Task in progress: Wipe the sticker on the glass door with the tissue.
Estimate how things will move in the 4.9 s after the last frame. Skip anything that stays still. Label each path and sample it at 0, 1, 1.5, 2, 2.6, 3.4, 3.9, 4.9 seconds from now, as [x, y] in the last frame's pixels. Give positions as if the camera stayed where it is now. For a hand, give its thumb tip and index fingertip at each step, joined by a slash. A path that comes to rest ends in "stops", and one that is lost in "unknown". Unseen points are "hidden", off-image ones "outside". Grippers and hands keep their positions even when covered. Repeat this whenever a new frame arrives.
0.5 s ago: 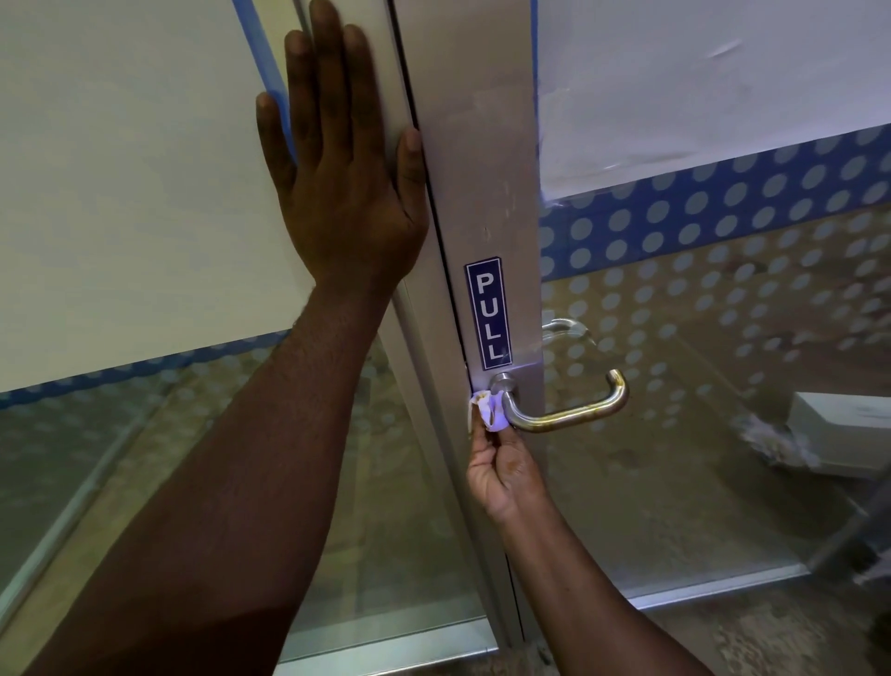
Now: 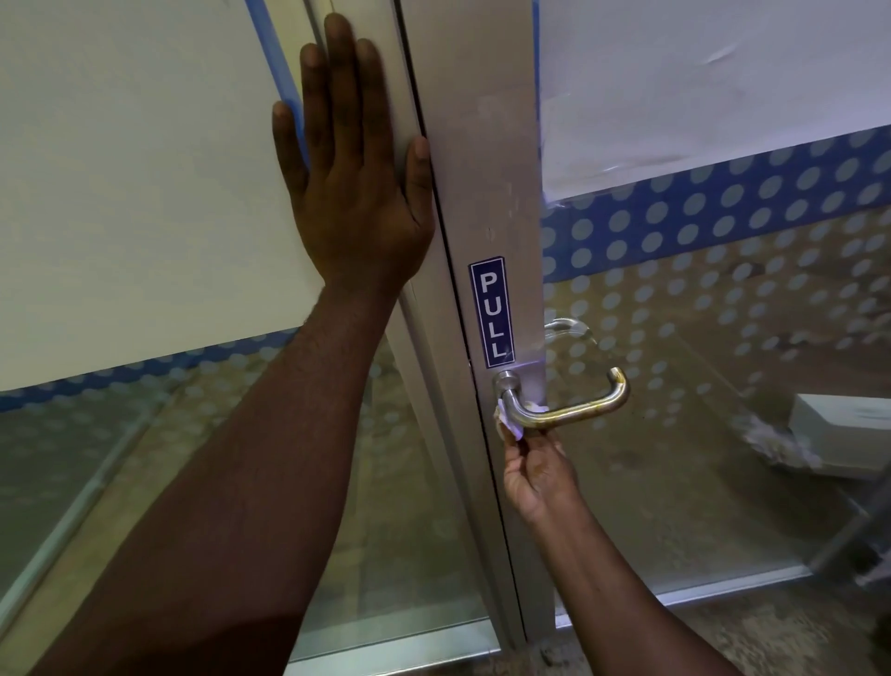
crumpled stained white tissue: [512, 421] [580, 428] [515, 408] [515, 398] [537, 388] [575, 386] [590, 383] [604, 374]
right hand: [509, 415]/[519, 397] [574, 441]/[567, 425] [498, 452]/[498, 425] [524, 435]/[518, 414] [556, 445]/[544, 403] [599, 431]/[576, 400] [607, 417]/[591, 396] [628, 423]/[607, 386]

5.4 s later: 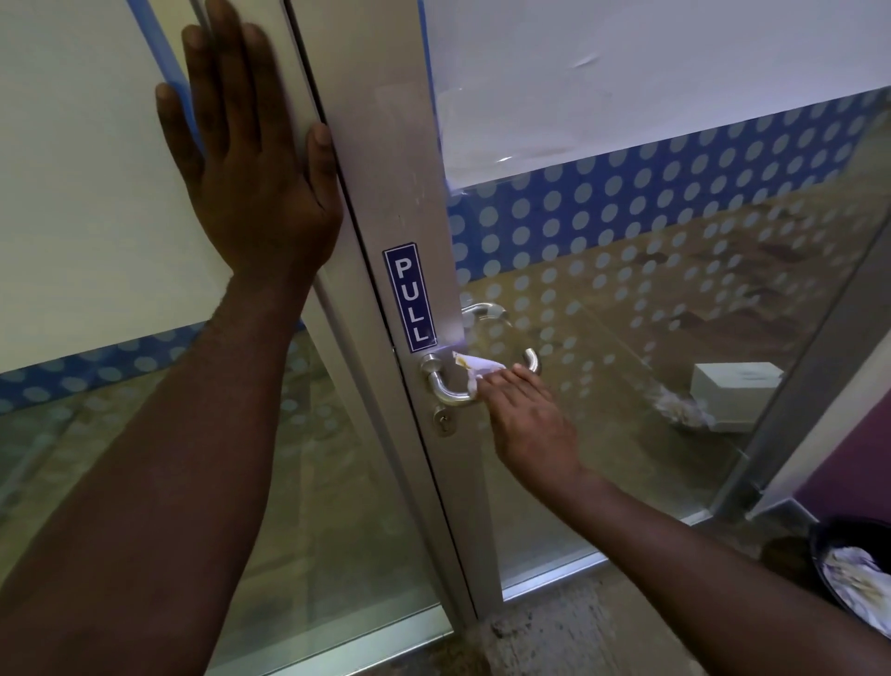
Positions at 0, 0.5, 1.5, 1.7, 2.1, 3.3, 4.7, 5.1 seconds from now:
crumpled stained white tissue: [476, 368] hidden hidden hidden [511, 358] [523, 365] [439, 408] [490, 447]
left hand: [300, 112]/[222, 33] [306, 115]/[230, 29] [304, 114]/[230, 31] [305, 115]/[232, 33] [305, 114]/[227, 32] [303, 116]/[224, 35] [292, 122]/[220, 91] [312, 119]/[236, 56]
right hand: [504, 407]/[480, 380] [451, 389]/[447, 377] [512, 368]/[507, 366] [514, 365]/[506, 361] [510, 345]/[503, 353] [539, 362]/[531, 358] [445, 417]/[444, 402] [503, 449]/[490, 436]

